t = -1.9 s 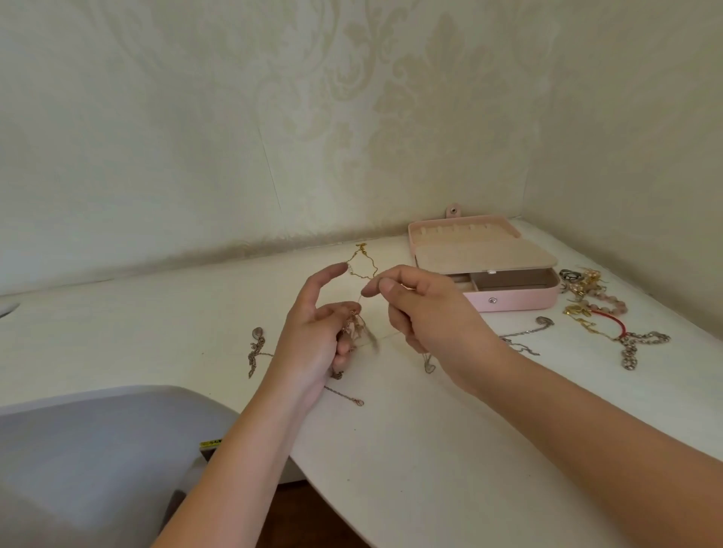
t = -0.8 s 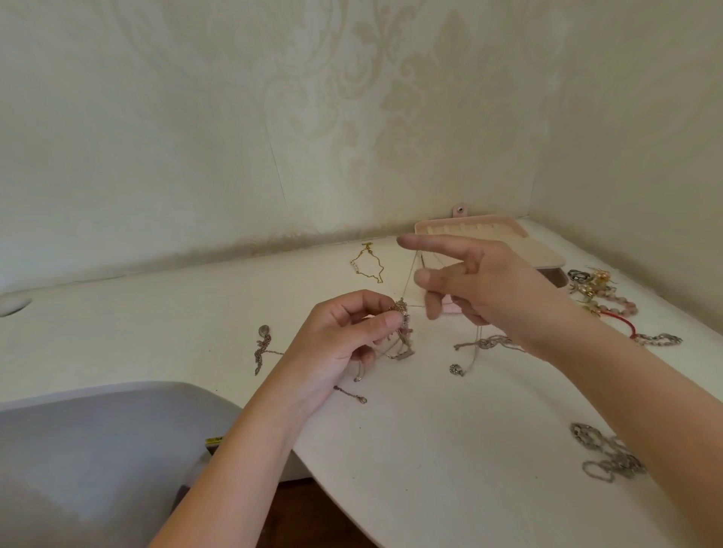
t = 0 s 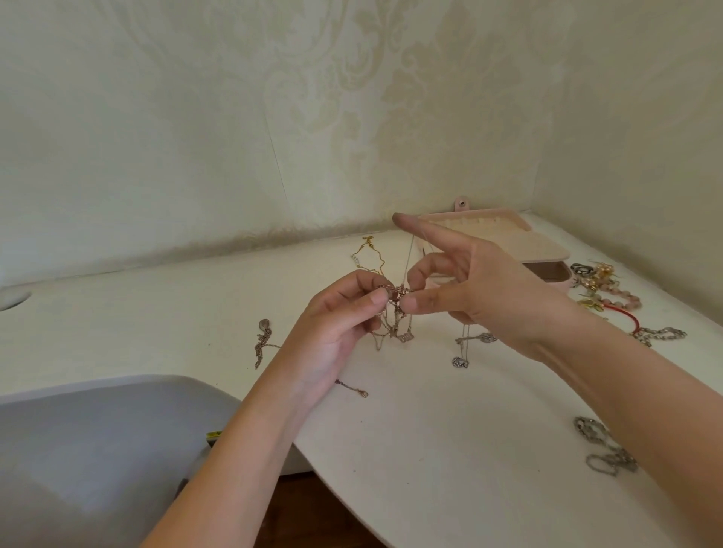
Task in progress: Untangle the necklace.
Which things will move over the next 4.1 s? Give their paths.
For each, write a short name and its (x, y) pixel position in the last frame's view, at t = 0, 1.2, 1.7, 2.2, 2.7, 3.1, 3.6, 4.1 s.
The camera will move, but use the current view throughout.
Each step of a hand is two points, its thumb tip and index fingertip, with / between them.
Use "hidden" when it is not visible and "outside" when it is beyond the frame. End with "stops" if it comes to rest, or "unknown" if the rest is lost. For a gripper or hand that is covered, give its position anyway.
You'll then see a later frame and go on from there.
tangled thin necklace chains with pendants: (398, 311) (408, 309) (399, 311) (401, 310) (406, 316) (407, 316) (408, 322) (409, 326)
left hand: (393, 296)/(396, 296) (411, 293)/(415, 291) (414, 292)/(411, 302) (408, 286)/(409, 305) (415, 293)/(415, 300) (417, 291)/(412, 309) (433, 314)/(422, 311) (406, 315)/(406, 327)
right hand: (397, 310)/(387, 215) (409, 306)/(397, 193) (409, 265)/(399, 200) (408, 293)/(389, 227) (413, 293)/(391, 227) (408, 294)/(386, 231) (412, 300)/(383, 250) (412, 299)/(374, 252)

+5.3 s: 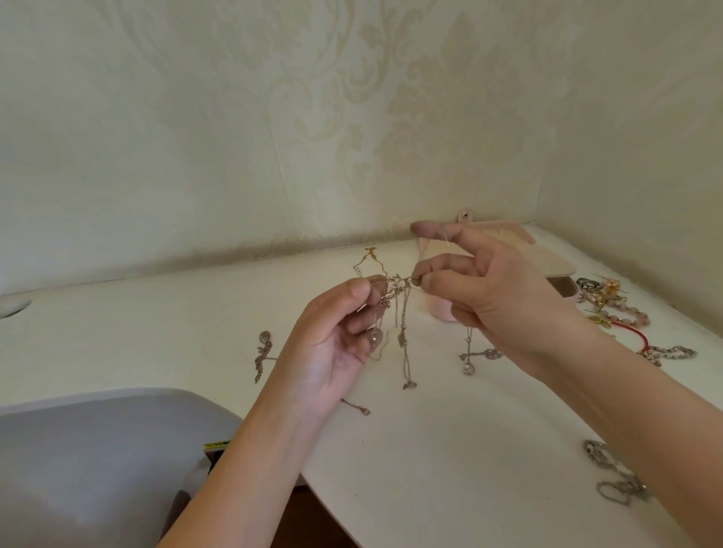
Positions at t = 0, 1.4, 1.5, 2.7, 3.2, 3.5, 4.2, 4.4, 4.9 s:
tangled thin necklace chains with pendants: (396, 303) (405, 303) (404, 307) (376, 329) (376, 339) (379, 342) (388, 346) (388, 344) (382, 338)
left hand: (390, 307)/(379, 307) (399, 298)/(403, 299) (402, 299)/(407, 305) (371, 280)/(372, 287) (376, 285)/(374, 293) (383, 289)/(380, 295) (392, 295)/(394, 306) (389, 291)/(391, 301) (368, 280)/(373, 295)
right hand: (417, 283)/(408, 228) (402, 286)/(422, 208) (397, 289)/(421, 211) (422, 312)/(412, 255) (447, 290)/(477, 278) (431, 308)/(423, 302) (393, 330)/(393, 338) (398, 339)/(391, 348) (398, 326)/(395, 334)

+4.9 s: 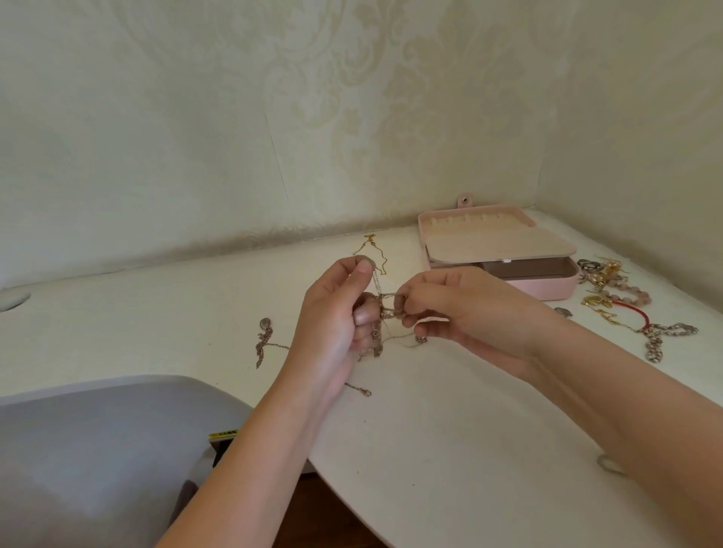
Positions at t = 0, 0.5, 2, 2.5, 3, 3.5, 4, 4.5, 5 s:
tangled thin necklace chains with pendants: (382, 320) (393, 322) (401, 328) (400, 329) (401, 331) (401, 336) (405, 299) (401, 253) (401, 282)
left hand: (367, 264)/(372, 277) (373, 272)/(382, 283) (383, 293)/(382, 305) (380, 295)/(374, 304) (375, 295)/(365, 303) (389, 302)/(377, 313) (391, 265)/(370, 316) unknown
right hand: (398, 308)/(395, 315) (395, 290)/(403, 303) (411, 324)/(403, 312) (402, 319)/(400, 319) (405, 317)/(417, 321) (490, 200)/(478, 222) (561, 162)/(508, 140) (540, 165)/(488, 138) (545, 171)/(501, 145)

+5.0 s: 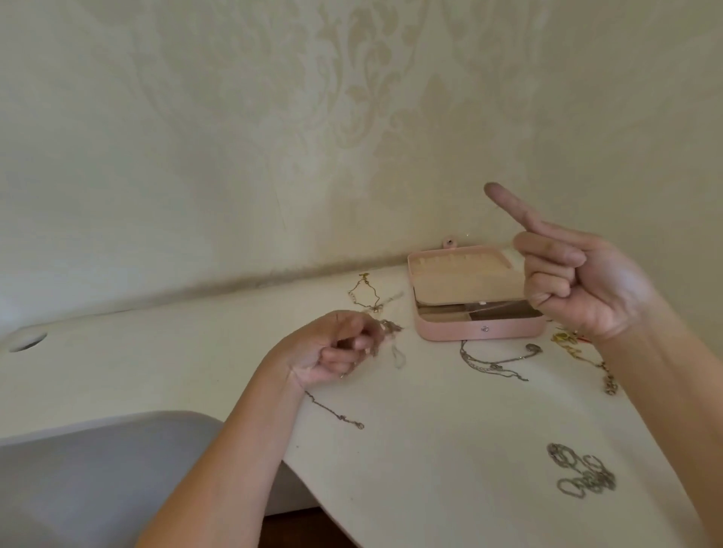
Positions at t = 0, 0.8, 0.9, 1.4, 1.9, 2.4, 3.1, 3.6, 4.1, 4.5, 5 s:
tangled thin necklace chains with pendants: (389, 327) (355, 289) (355, 288) (339, 330) (365, 345) (360, 339) stops
left hand: (368, 316)/(379, 336) (296, 262)/(318, 271) (301, 265)/(316, 266) (315, 263)/(351, 276) (343, 273)/(392, 283) (343, 275)/(384, 274) (349, 280)/(390, 279) (346, 282)/(389, 277) (345, 283)/(387, 277) (347, 287)/(389, 275) (328, 281)/(369, 263)
right hand: (506, 233)/(470, 209) (492, 256)/(452, 227) (492, 260)/(454, 229) (505, 259)/(497, 274) (513, 253)/(468, 253) (479, 324)/(496, 340) (373, 350)/(375, 338) (375, 328)/(367, 332) (372, 338)/(367, 343) (366, 351)/(368, 337) (385, 330)/(396, 326)

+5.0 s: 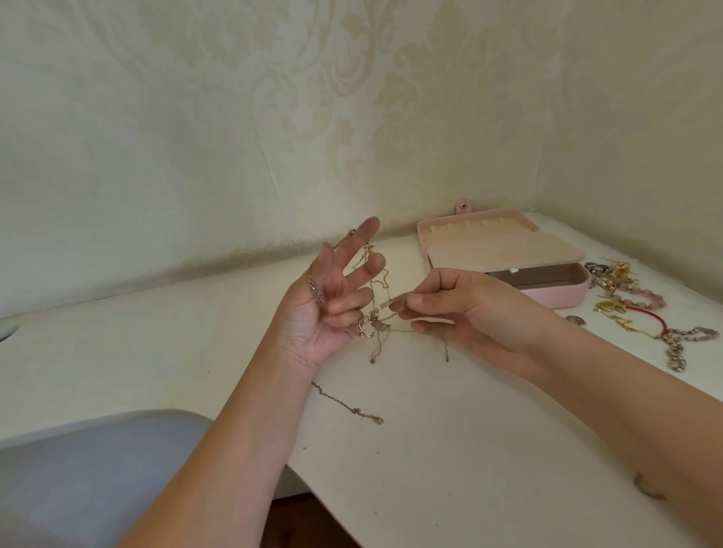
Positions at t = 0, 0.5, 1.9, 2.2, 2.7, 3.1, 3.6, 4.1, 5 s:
tangled thin necklace chains with pendants: (373, 322) (360, 313) (353, 337) (356, 348) (369, 335) (370, 318) (360, 305) (361, 328) (358, 319)
left hand: (332, 247)/(380, 225) (307, 242)/(362, 218) (311, 249)/(396, 244) (322, 258)/(403, 254) (316, 258)/(393, 261) (299, 249)/(373, 231) (286, 234)/(364, 220) (306, 234)/(393, 231) (294, 239)/(388, 219)
right hand: (402, 306)/(416, 300) (440, 273)/(457, 270) (378, 281)/(366, 294) (399, 279)/(390, 283) (453, 256)/(435, 262) (461, 253)/(462, 265) (455, 260)/(447, 273) (385, 287)/(384, 284) (416, 283)/(399, 298)

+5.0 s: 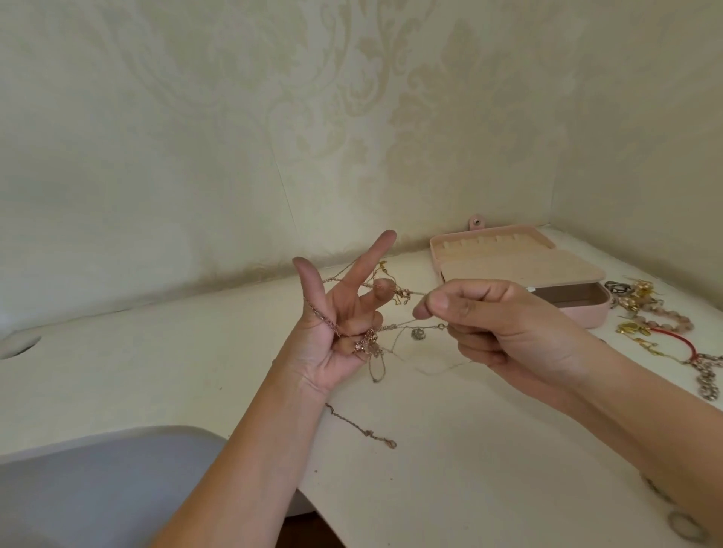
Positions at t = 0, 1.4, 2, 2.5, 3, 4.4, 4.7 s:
tangled thin necklace chains with pendants: (372, 340) (410, 342) (403, 339) (416, 342) (439, 327) (467, 358) (468, 359)
left hand: (309, 259)/(402, 238) (445, 308)/(433, 309) (353, 256)/(401, 299) (391, 272)/(420, 256) (398, 297)/(409, 260) (414, 288)/(408, 298) (412, 285)/(413, 295)
right hand: (432, 305)/(414, 320) (444, 276)/(439, 279) (448, 284)/(435, 298) (433, 293)/(427, 295) (455, 267)/(454, 266) (446, 297)/(439, 297) (460, 287)/(446, 284)

